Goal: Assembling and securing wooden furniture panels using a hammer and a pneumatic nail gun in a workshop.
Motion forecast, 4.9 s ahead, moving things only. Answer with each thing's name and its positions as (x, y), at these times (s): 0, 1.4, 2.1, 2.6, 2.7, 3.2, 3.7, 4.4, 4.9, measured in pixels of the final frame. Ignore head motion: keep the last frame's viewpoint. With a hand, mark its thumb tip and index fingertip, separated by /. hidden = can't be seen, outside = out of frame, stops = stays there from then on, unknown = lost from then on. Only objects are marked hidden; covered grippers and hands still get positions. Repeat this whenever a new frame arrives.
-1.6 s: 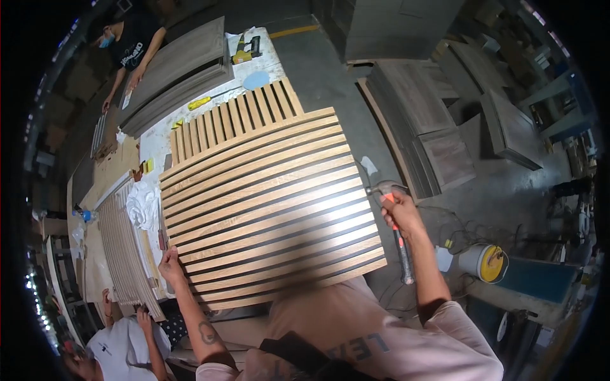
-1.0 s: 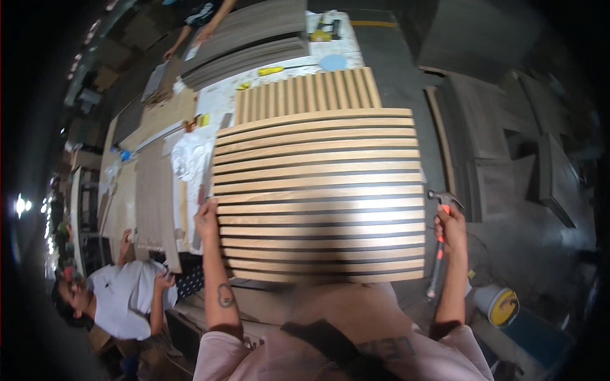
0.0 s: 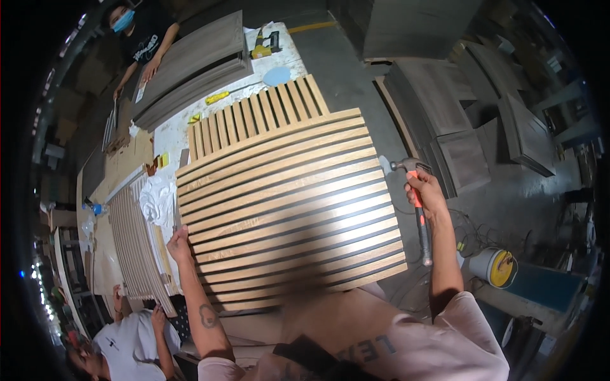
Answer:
claw hammer with orange and black handle: (418, 205) (388, 205) (398, 209) (403, 183) (374, 156) (330, 131) (396, 164) (388, 307) (425, 238)
light wood slatted panel with black stripes: (288, 208) (259, 216) (285, 201) (280, 203) (287, 208) (276, 217) (298, 206) (296, 216) (293, 215)
left hand: (184, 226)/(186, 229) (162, 227)/(166, 232) (183, 226)/(184, 229) (197, 254)/(181, 251) (202, 292)/(184, 294) (285, 306)/(282, 296) (253, 271)/(248, 262) (210, 293)/(205, 289) (223, 281)/(224, 278)
right hand: (409, 175)/(409, 179) (386, 172)/(385, 177) (387, 176)/(386, 176) (385, 154)/(388, 160) (349, 135)/(353, 133) (311, 127)/(295, 114) (385, 154)/(371, 133) (376, 295)/(368, 281) (422, 221)/(419, 205)

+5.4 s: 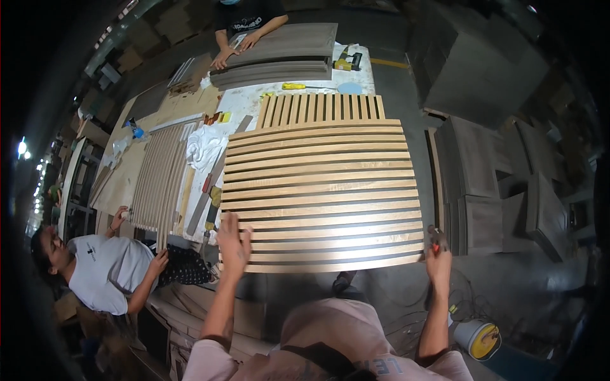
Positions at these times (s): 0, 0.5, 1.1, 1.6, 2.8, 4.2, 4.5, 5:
claw hammer with orange and black handle: (434, 265) (354, 223) (350, 222) (343, 222) (343, 222) (343, 222) (343, 222) (362, 226)
red-handled screwdriver: (209, 178) (209, 178) (295, 164) (382, 155) (396, 132) (218, 205) (187, 210) (200, 199)
left hand: (251, 231)/(237, 216) (209, 208)/(210, 207) (209, 189)/(208, 193) (343, 156)/(341, 158) (335, 123)/(327, 127) (195, 215)/(210, 226) (189, 210)/(191, 208) (210, 220)/(219, 226)
right hand: (432, 251)/(436, 232) (350, 214)/(353, 187) (356, 195)/(362, 182) (378, 149)/(375, 138) (374, 128)/(357, 123) (215, 181)/(215, 178) (282, 200)/(294, 188) (362, 225)/(368, 222)

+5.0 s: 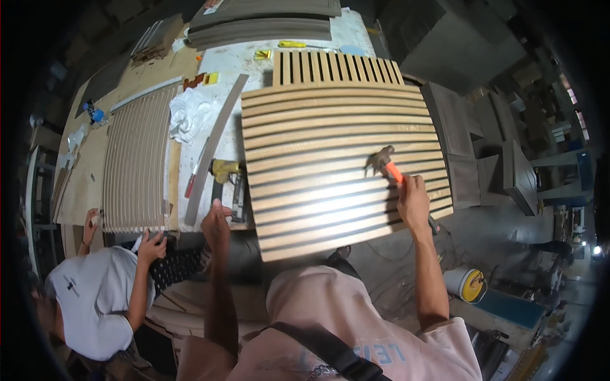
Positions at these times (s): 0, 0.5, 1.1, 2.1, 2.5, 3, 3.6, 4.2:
claw hammer with orange and black handle: (404, 186) (446, 229) (458, 245) (449, 246) (442, 232) (438, 238) (417, 239) (409, 239)
light wood slatted panel with black stripes: (348, 162) (353, 158) (357, 157) (362, 154) (353, 152) (358, 152) (353, 150) (346, 146)
left hand: (216, 202)/(226, 208) (251, 248)/(243, 242) (247, 229)/(246, 216) (398, 225)/(400, 215) (391, 225)/(395, 215) (354, 231)/(354, 221) (344, 234)/(343, 222) (335, 233)/(334, 221)
right hand: (401, 185)/(405, 181) (444, 212)/(441, 206) (450, 229)/(449, 224) (434, 256)/(435, 246) (422, 244)/(424, 236) (415, 252)/(416, 243) (390, 254)/(391, 244) (385, 254)/(387, 245)

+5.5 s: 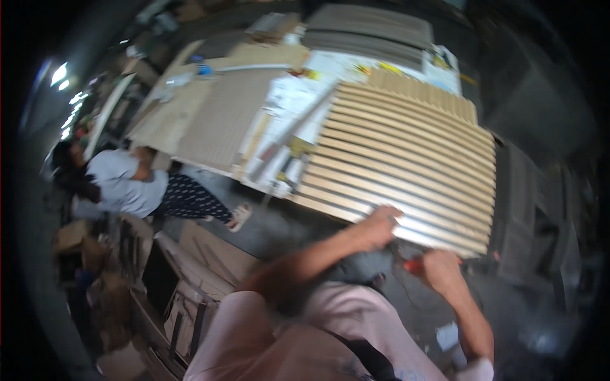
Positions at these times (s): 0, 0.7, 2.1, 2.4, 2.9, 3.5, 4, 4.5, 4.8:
claw hammer with orange and black handle: (434, 264) (435, 261) (295, 161) (300, 158) (312, 163) (468, 255) (466, 294) (487, 283) (383, 176)
light wood slatted panel with black stripes: (405, 164) (395, 163) (360, 179) (361, 176) (364, 173) (387, 160) (421, 179) (397, 164) (372, 168)
left hand: (388, 239)/(396, 231) (386, 235)/(383, 227) (325, 202)/(331, 203) (326, 203)/(329, 204) (324, 207)/(327, 204) (311, 212)/(303, 201) (281, 199)/(277, 195) (311, 197)/(295, 192) (322, 196)/(325, 203)
right hand: (413, 268)/(422, 262) (410, 274)/(421, 266) (274, 179)/(278, 177) (277, 180)/(283, 176) (282, 185)/(289, 181) (468, 230)/(469, 225) (472, 275)/(471, 270) (484, 257)/(485, 256) (358, 183)/(365, 172)

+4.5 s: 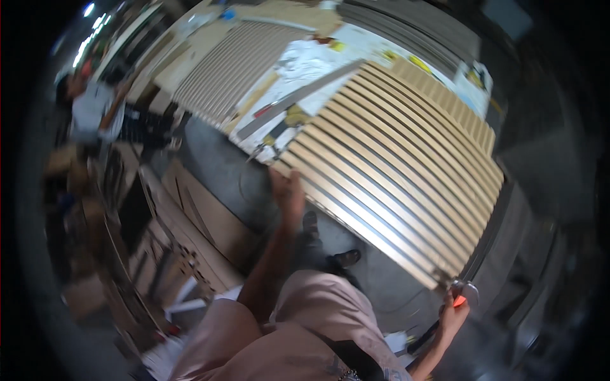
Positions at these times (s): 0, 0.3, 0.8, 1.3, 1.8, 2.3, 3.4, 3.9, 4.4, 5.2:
claw hammer with orange and black handle: (443, 319) (371, 179) (284, 117) (324, 112) (448, 319) (416, 325) (425, 324) (425, 320) (432, 314) (399, 290)
light wood slatted panel with black stripes: (396, 167) (385, 165) (389, 162) (382, 169) (396, 164) (399, 176) (390, 165) (429, 191) (424, 184) (411, 179)
left hand: (295, 171)/(281, 161) (307, 174)/(308, 182) (312, 172)/(314, 184) (301, 177)/(285, 168) (289, 177)/(283, 170) (269, 157)/(263, 154) (260, 149)/(257, 151) (298, 167)/(295, 167) (350, 226)/(349, 231) (336, 214)/(356, 230)
right hand: (450, 293)/(451, 292) (343, 177)/(354, 167) (270, 132)/(273, 134) (301, 120)/(313, 109) (459, 298)/(460, 298) (423, 307)/(422, 310) (440, 303)/(439, 300) (440, 300)/(437, 299) (448, 295)/(443, 293) (375, 281)/(376, 273)

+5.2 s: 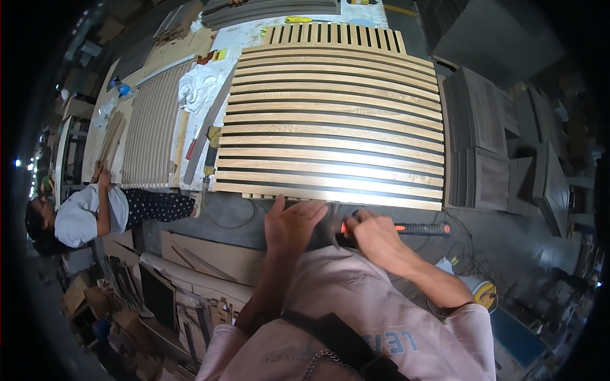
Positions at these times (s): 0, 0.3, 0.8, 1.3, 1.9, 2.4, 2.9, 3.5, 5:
claw hammer with orange and black handle: (386, 230) (386, 230) (396, 230) (447, 228) (442, 225) (413, 175) (203, 146) (205, 145) (195, 142)
light wood slatted panel with black stripes: (334, 122) (337, 121) (342, 119) (337, 120) (346, 122) (310, 123) (289, 139) (275, 141) (281, 141)
right hand: (356, 233)/(354, 226) (357, 242)/(355, 234) (368, 231)/(368, 223) (447, 196)/(449, 193) (448, 194)/(444, 189) (393, 158)/(392, 161) (194, 174)/(200, 164) (202, 169)/(204, 166) (188, 161)/(193, 156)

